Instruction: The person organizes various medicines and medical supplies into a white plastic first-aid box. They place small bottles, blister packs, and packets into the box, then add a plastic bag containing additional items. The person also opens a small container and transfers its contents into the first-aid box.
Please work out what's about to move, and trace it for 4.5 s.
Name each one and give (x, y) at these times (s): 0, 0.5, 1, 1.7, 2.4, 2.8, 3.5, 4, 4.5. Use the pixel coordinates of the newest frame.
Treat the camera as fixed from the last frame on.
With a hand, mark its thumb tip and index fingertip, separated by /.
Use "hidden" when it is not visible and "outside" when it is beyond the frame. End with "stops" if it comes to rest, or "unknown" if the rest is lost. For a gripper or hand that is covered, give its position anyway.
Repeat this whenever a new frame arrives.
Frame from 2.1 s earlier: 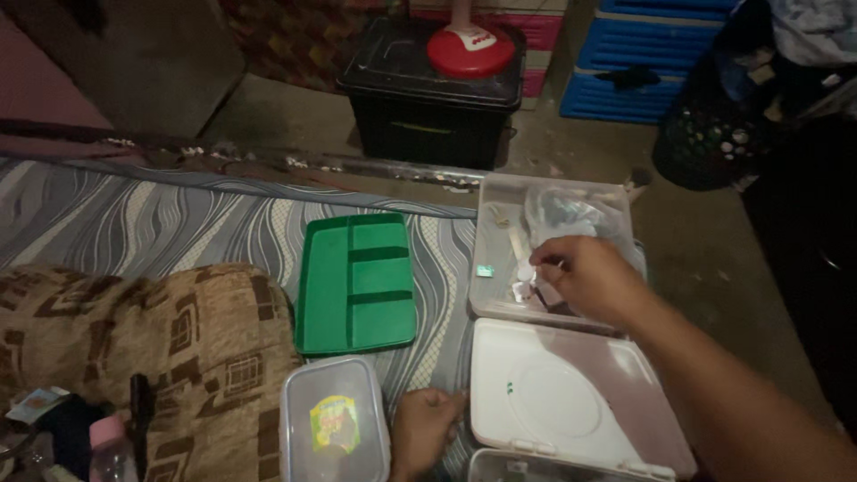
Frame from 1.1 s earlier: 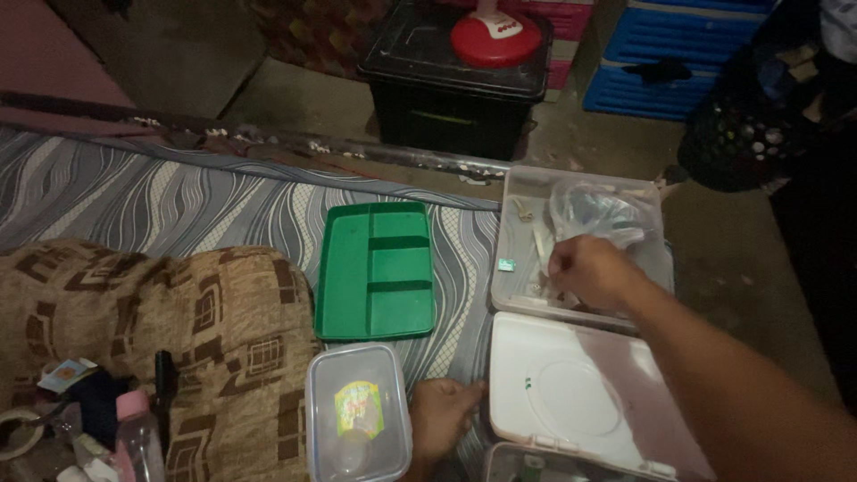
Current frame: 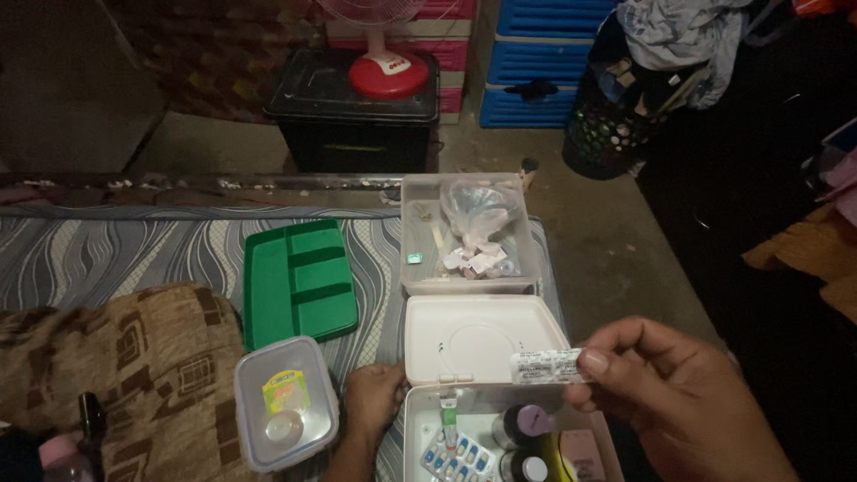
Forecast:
narrow silver blister strip: (546, 366) (531, 370) (464, 428) hidden hidden hidden hidden hidden hidden
small green blister pack: (414, 258) (414, 258) (414, 258) (414, 258) (415, 246) (562, 354) (654, 454) (577, 419) (422, 417)
right hand: (595, 346)/(589, 356) (571, 367)/(570, 363) (481, 419)/(485, 406) (442, 262)/(444, 254) (424, 250)/(426, 252) (579, 368)/(577, 337) (684, 416)/(636, 434) (581, 433)/(580, 395) (446, 436)/(430, 414)

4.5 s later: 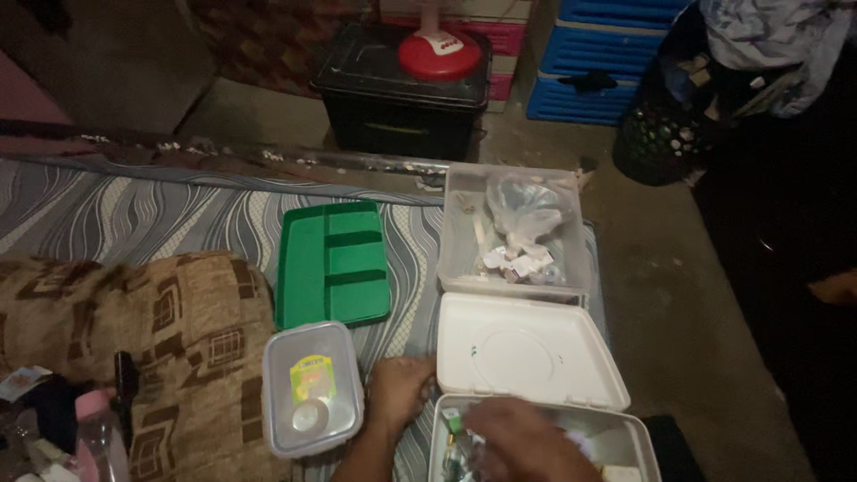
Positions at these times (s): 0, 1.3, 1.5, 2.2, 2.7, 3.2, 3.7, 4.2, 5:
small white medicine carton with colored stripe: hidden (540, 229) (627, 251) (506, 443) (558, 462) outside (626, 480) (614, 404) hidden
right hand: (479, 448)/(464, 422) (563, 217)/(557, 214) (659, 263)/(628, 259) (616, 447)/(619, 437) (485, 450)/(498, 439) outside/(633, 436) (642, 468)/(614, 424) (625, 442)/(637, 383) (542, 395)/(539, 388)

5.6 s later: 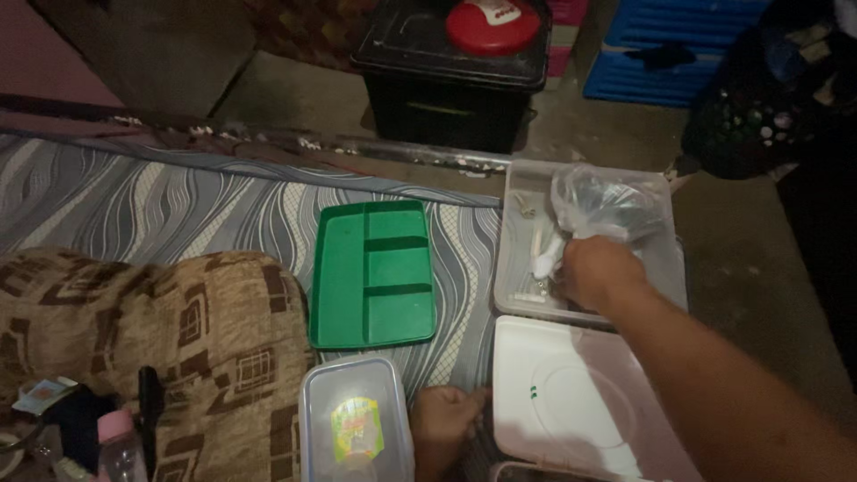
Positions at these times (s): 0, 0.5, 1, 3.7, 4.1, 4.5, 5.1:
wide silver foil pill packet: (590, 284) (595, 283) outside hidden hidden hidden hidden
right hand: (559, 287)/(577, 276) (616, 283)/(611, 285) outside (541, 282)/(552, 278) (573, 254)/(576, 257) (650, 330)/(628, 339) (706, 372)/(680, 364)

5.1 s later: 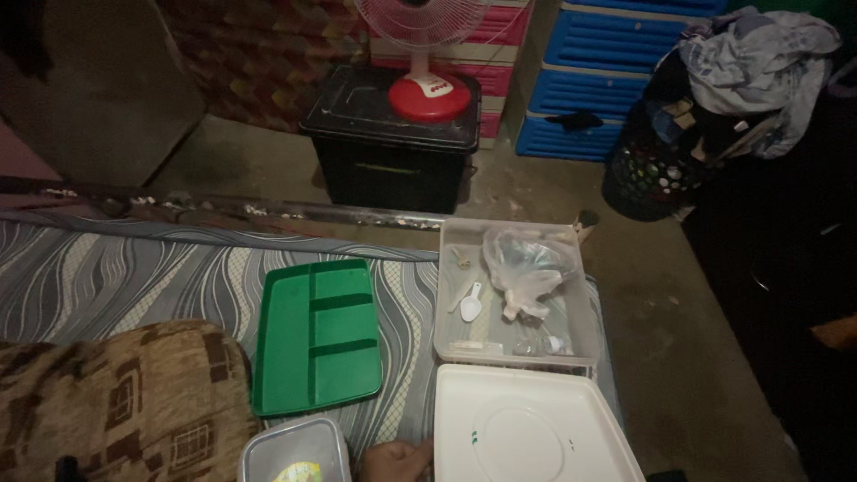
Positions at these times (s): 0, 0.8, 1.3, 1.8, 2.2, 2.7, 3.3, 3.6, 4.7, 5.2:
small clear bottle with blue cap: (540, 343) (540, 343) (557, 346) (576, 350) (685, 447) outside outside outside outside hidden
left hand: (437, 444)/(420, 471) (432, 451)/(421, 475) (431, 449)/(420, 476) (425, 439)/(419, 466) (437, 436)/(428, 413) outside outside outside outside outside
right hand: (615, 414)/(595, 408) (594, 362)/(582, 347) (548, 350)/(549, 340) (594, 380)/(589, 360) outside/(693, 436) outside outside outside outside outside

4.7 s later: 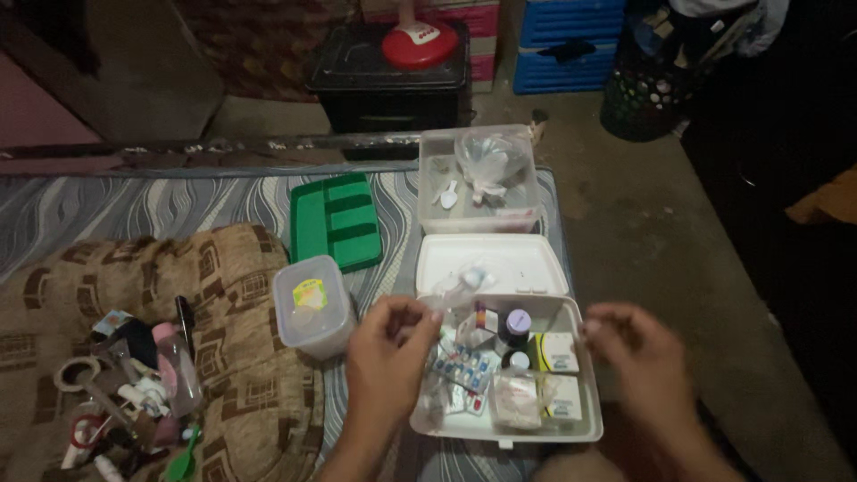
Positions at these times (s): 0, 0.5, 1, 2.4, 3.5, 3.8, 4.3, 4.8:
bunch of pink printed packets: (516, 218) (516, 218) (516, 218) (538, 307) hidden hidden hidden hidden
left hand: (438, 322)/(429, 319) (456, 295)/(443, 280) (498, 229)/(496, 206) (495, 272)/(488, 265) (456, 324)/(454, 313) (468, 338)/(472, 317) (470, 345)/(469, 335) (468, 351)/(466, 339)
right hand: (590, 330)/(587, 319) (540, 300)/(549, 281) (515, 266)/(531, 246) (595, 295)/(582, 298) (523, 326)/(511, 309) (534, 329)/(510, 299) (526, 320)/(521, 299) (524, 324)/(519, 309)

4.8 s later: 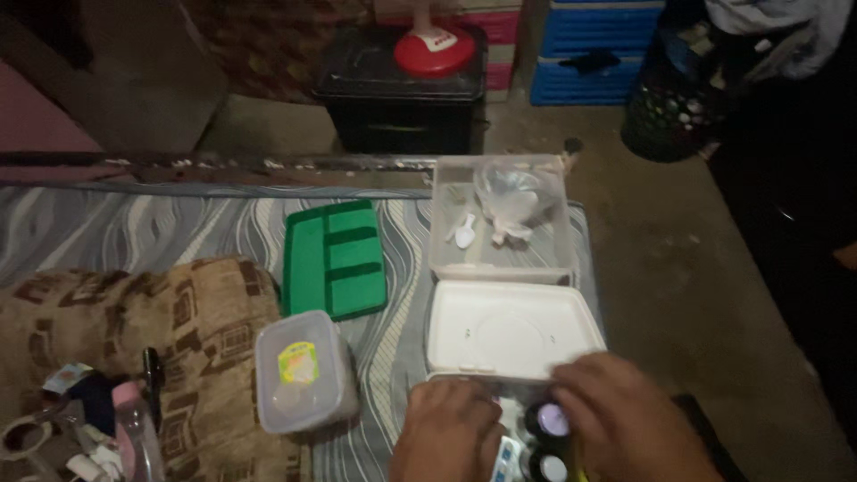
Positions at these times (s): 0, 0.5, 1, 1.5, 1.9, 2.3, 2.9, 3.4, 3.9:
knotted plastic bag of supplies: (516, 197) (516, 197) (516, 197) (516, 197) (516, 197) (530, 194) (521, 187) (517, 314) (589, 473)
left hand: (498, 431)/(495, 415) (501, 422)/(494, 407) (504, 434)/(494, 410) (511, 429)/(502, 404) (566, 282)/(555, 255) (539, 218)/(503, 149) (522, 211)/(492, 172) (463, 364)/(491, 363) (500, 455)/(542, 428)
right hand: (569, 404)/(561, 381) (575, 413)/(588, 376) (575, 412)/(587, 375) (571, 420)/(571, 387) (571, 421)/(582, 380) (580, 410)/(596, 384) (570, 403)/(588, 364) (646, 402)/(647, 355) outside/(657, 440)

